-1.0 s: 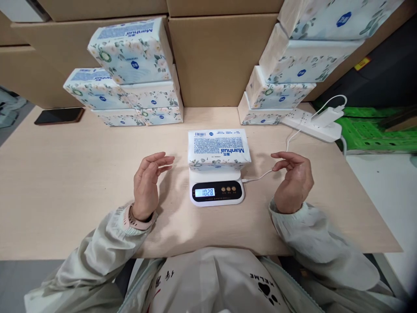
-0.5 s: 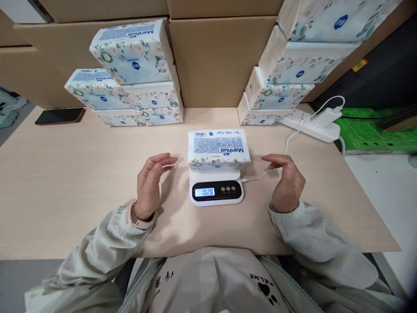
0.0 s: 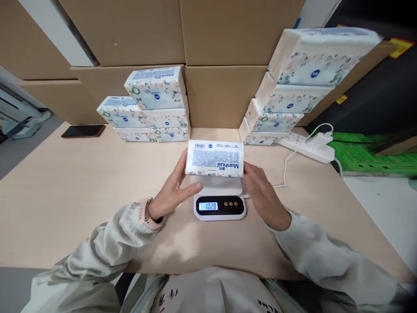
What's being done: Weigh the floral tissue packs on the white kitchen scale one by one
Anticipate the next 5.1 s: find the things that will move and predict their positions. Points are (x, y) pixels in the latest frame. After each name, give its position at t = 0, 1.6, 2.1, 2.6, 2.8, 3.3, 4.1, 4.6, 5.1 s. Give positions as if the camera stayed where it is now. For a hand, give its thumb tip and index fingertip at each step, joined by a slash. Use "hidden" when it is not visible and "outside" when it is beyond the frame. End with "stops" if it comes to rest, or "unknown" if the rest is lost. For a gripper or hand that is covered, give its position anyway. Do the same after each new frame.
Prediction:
floral tissue pack: (215, 159) (102, 90) stops
floral tissue pack: (319, 57) (316, 56) (236, 136) (220, 166) (221, 166) (221, 166) (221, 166) (222, 160) (139, 33)
right hand: (243, 176)/(232, 157) (409, 19)/(337, 34) (263, 179)/(261, 140) (251, 185)/(250, 160) (272, 181)/(269, 162) (276, 185)/(269, 164) (272, 185)/(263, 166) (241, 184)/(244, 154) (183, 53)/(175, 29)

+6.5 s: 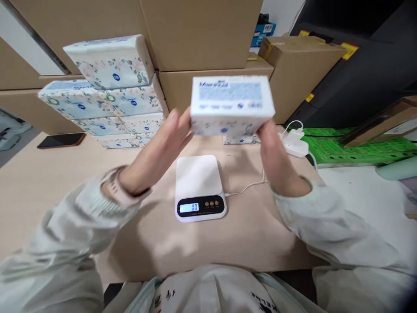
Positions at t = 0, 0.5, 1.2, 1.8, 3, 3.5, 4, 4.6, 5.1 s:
floral tissue pack: (231, 104) (201, 164) (201, 164) (201, 164) (30, 70) (41, 70) stops
floral tissue pack: (242, 118) (242, 118) (242, 118) (242, 118) (242, 118) (242, 118) (220, 142) (196, 167) (198, 165)
left hand: (191, 105)/(220, 113) (151, 184)/(167, 164) (139, 186)/(149, 165) (164, 193)/(171, 173) outside unknown

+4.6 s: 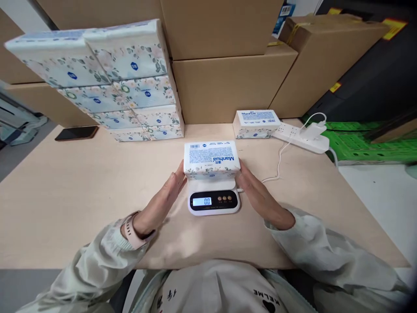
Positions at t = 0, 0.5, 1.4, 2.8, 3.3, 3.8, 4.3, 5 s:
floral tissue pack: (211, 160) (211, 159) (211, 159) (148, 143) stops
floral tissue pack: (257, 123) (257, 123) (257, 123) (257, 123) (257, 123) (259, 116) (209, 158) (141, 127)
left hand: (174, 170)/(190, 155) (150, 180)/(158, 155) (147, 183)/(167, 158) (122, 138)/(142, 133) (186, 104)/(196, 107) (249, 100)/(257, 110) (171, 168)/(190, 160) (139, 186)/(141, 168)
right hand: (239, 175)/(234, 151) (281, 173)/(280, 151) (267, 175)/(269, 163) unknown

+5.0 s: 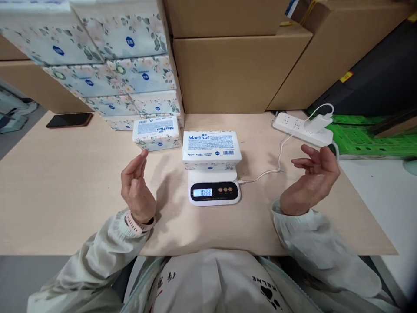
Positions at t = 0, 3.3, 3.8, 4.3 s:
floral tissue pack: (124, 28) (209, 109) (212, 148) (207, 148)
left hand: (138, 179)/(140, 159) (152, 163)/(166, 136) (180, 171)/(185, 161) (148, 170)/(141, 133)
right hand: (315, 176)/(318, 146) (252, 148)/(247, 111) (232, 171)/(232, 146) (282, 162)/(271, 137)

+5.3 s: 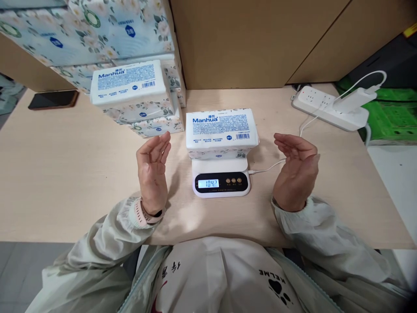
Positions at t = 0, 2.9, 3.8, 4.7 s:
floral tissue pack: (132, 91) (221, 135) stops
left hand: (148, 160)/(160, 140) (178, 146)/(193, 129) (147, 157)/(162, 144) (148, 159)/(171, 149)
right hand: (316, 151)/(282, 138) (277, 144)/(248, 126) (300, 151)/(280, 139) (294, 155)/(270, 147)

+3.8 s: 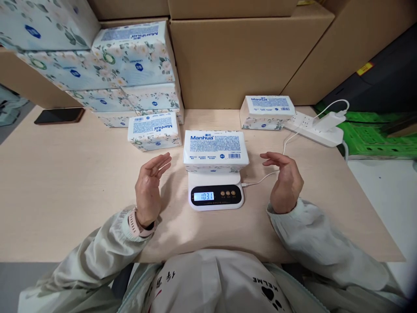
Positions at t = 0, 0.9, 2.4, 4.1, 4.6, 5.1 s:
floral tissue pack: (154, 131) (154, 131) (154, 131) (154, 131) (154, 131) (154, 122)
floral tissue pack: (216, 150) (216, 150) (216, 150) (293, 77) (296, 80) (296, 80)
left hand: (147, 171)/(161, 158) (148, 172)/(169, 163) (149, 173)/(166, 163) unknown
right hand: (284, 166)/(267, 155) (280, 170)/(259, 162) (285, 171)/(258, 171) (316, 73)/(326, 63) (281, 71)/(262, 95) (171, 107)/(164, 108)

